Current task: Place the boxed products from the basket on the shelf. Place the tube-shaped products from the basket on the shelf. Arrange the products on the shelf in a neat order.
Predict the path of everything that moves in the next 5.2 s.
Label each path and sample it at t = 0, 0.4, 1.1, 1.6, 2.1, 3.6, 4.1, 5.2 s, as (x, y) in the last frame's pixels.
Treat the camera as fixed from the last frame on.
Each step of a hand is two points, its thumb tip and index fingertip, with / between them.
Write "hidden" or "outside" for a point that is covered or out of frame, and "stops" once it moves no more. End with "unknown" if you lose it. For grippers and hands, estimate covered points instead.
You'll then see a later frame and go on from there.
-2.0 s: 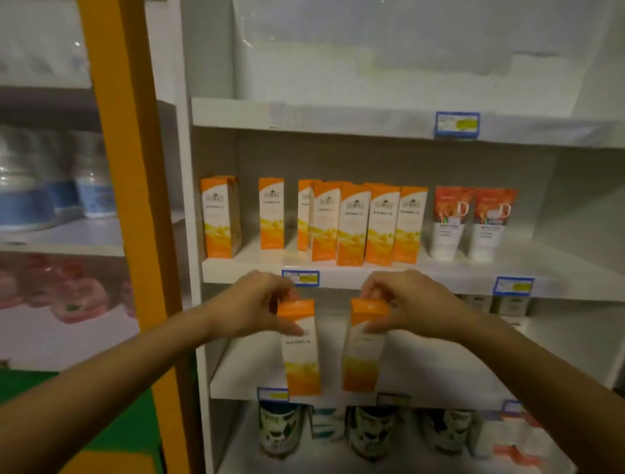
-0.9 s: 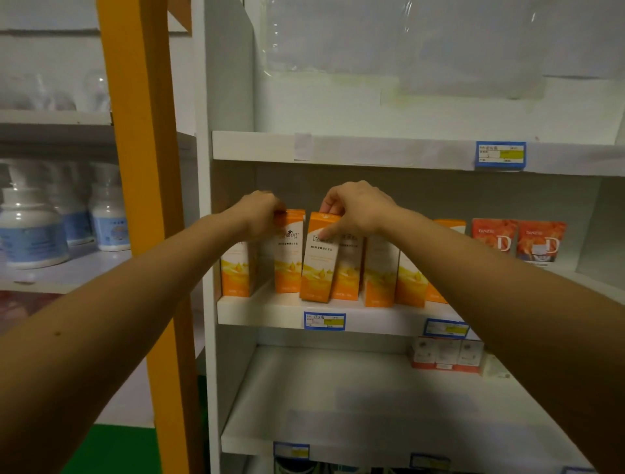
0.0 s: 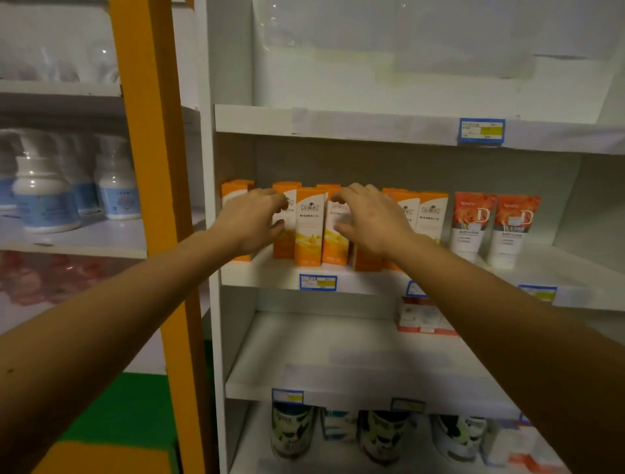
orange and white rose tube: hidden outside outside outside outside (495, 225) (490, 235) (478, 222)
orange and white rose tube: hidden outside outside outside outside (533, 237) (533, 227) (533, 227)
left hand: (289, 216)/(289, 198) (310, 369)/(307, 354) outside outside (351, 459)/(342, 450) (503, 195)/(489, 186) (498, 204)/(489, 195) (317, 188)/(312, 172)
right hand: (335, 219)/(331, 190) (368, 380)/(362, 361) outside outside outside (549, 206)/(544, 198) (565, 214)/(570, 191) (426, 208)/(420, 182)

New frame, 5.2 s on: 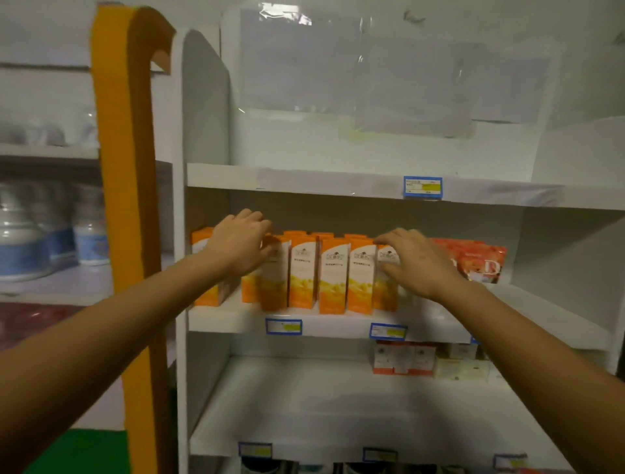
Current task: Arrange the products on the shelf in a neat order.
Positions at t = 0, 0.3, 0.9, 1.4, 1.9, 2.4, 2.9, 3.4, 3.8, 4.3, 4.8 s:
orange and white box: (251, 283) (251, 283) (251, 283) (251, 283) (249, 265) (241, 265) (231, 266) stops
orange and white box: (274, 276) (274, 276) (274, 276) (274, 276) (274, 276) (274, 276) (274, 276) (274, 273) (269, 260) (265, 257) (262, 262)
orange and white box: hidden hidden (259, 231) (257, 229) (234, 263) (231, 267) hidden hidden hidden hidden hidden
left hand: (277, 239)/(275, 224) (227, 222)/(228, 214) (258, 227)/(259, 228) (249, 230)/(255, 227) (233, 235)/(241, 232) (226, 215)/(231, 212) (227, 219)/(230, 213) (278, 236)/(278, 235) (268, 233)/(267, 225) (265, 229)/(267, 224) (265, 219)/(264, 222)
right hand: (376, 257)/(370, 232) (316, 243)/(313, 223) (268, 228)/(273, 218) (260, 219)/(261, 217) (252, 238)/(254, 236) (235, 242)/(240, 228) (227, 236)/(236, 228) (302, 235)/(306, 226) (300, 245)/(301, 230) (301, 243)/(301, 234) (291, 241)/(291, 229)

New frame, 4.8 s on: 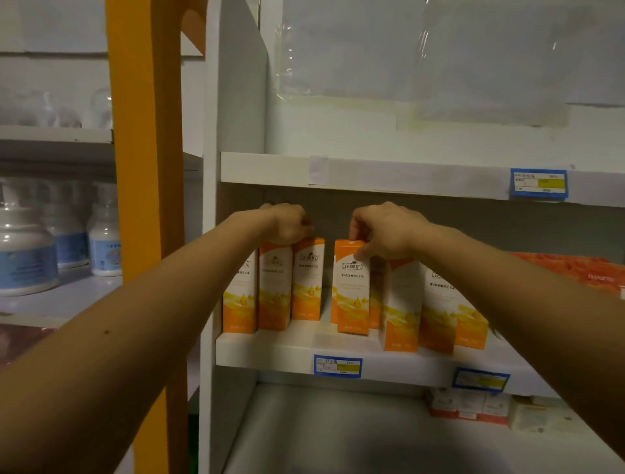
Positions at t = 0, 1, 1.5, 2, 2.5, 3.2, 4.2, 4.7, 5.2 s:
orange and white box: (353, 287) (307, 288) stops
orange and white box: (333, 298) (333, 298) (368, 279) (368, 276) (357, 276) (349, 281) hidden hidden hidden
orange and white box: (375, 293) (375, 293) (375, 293) (378, 284) (374, 281) (373, 273) (339, 288) (342, 292) (342, 292)
orange and white box: (401, 305) (401, 305) (401, 305) (401, 305) (401, 305) (401, 305) (401, 305) (401, 305) (414, 301)
left hand: (314, 225)/(309, 228) (306, 224)/(310, 217) (350, 241)/(351, 244) (348, 244)/(346, 240) (343, 238)/(342, 244) (339, 248)/(340, 242) (334, 217)/(329, 220) (369, 227)/(373, 220) (376, 241)/(385, 246)
right hand: (351, 255)/(350, 238) (345, 225)/(340, 218) (402, 227)/(396, 226) (386, 243)/(389, 243) (378, 245)/(375, 232) (375, 242)/(365, 223) (342, 251)/(342, 239) (405, 230)/(393, 220) (408, 272)/(404, 252)

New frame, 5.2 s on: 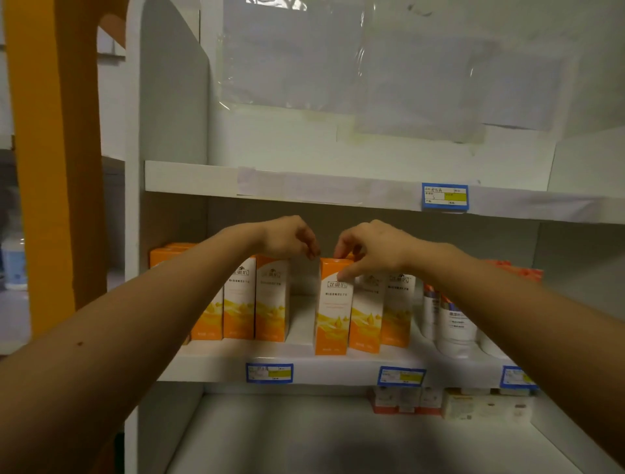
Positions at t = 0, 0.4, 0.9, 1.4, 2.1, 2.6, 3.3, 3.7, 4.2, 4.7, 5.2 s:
orange and white box: (334, 306) (322, 288) (301, 288) (304, 298) (304, 298) hidden hidden hidden hidden hidden hidden
orange and white box: (367, 310) (367, 310) (367, 310) (367, 310) (327, 294) (307, 294) (324, 292) stops
orange and white box: hidden (350, 296) (350, 296) (350, 296) (350, 296) (350, 296) (354, 292) (333, 290) (323, 281) hidden hidden
orange and white box: (397, 307) (397, 307) (397, 307) (397, 307) (397, 307) (399, 300) (399, 302) (397, 302) (340, 294) (333, 300) (333, 300)
orange and white rose tube: (457, 321) (457, 321) (457, 321) (457, 321) (457, 321) (457, 321) (457, 321) (457, 321) (457, 321) (457, 321) (468, 309)
orange and white rose tube: (505, 317) (505, 317) (505, 317) (505, 317) (505, 317) (505, 317) (505, 317) (505, 317) (505, 317) (505, 317) (537, 313)
left hand: (307, 249)/(318, 253) (292, 233)/(299, 231) (274, 229)/(285, 220) (349, 256)/(354, 242) (333, 257)/(329, 249) (311, 261)/(309, 250) (359, 259)/(356, 258) (336, 256)/(337, 255) (327, 239)/(328, 236) (353, 236)/(354, 230) (459, 263)/(446, 256)
right hand: (334, 278)/(333, 259) (319, 258)/(317, 240) (302, 259)/(303, 247) (370, 229)/(363, 223) (399, 233)/(389, 235) (383, 244)/(378, 239) (402, 271)/(397, 259) (400, 271)/(397, 258) (348, 267)/(342, 251) (375, 256)/(365, 239) (480, 269)/(467, 257)

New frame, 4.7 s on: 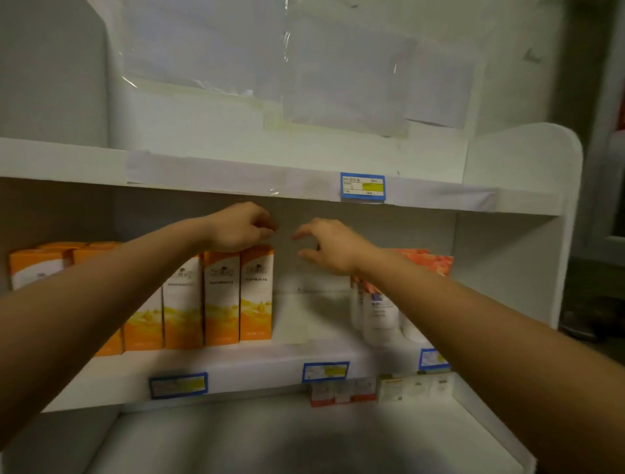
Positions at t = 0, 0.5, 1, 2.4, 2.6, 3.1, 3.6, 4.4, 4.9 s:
orange and white rose tube: (381, 308) (393, 298) (375, 297) (295, 293) stops
orange and white rose tube: (420, 318) (438, 297) (434, 297) (340, 294) stops
left hand: (274, 229)/(278, 222) (378, 253)/(367, 247) (363, 250)/(357, 250) (288, 251)/(288, 251) (289, 249)/(288, 246) (276, 236)/(279, 222) (186, 260)/(185, 245) (181, 266)/(193, 240) (180, 265)/(190, 240)
right hand: (297, 249)/(289, 231) (398, 258)/(388, 247) (437, 258)/(423, 250) (338, 252)/(336, 247) (339, 255)/(337, 251) (329, 262)/(323, 229) (273, 264)/(274, 244) (248, 264)/(257, 240) (247, 265)/(256, 230)

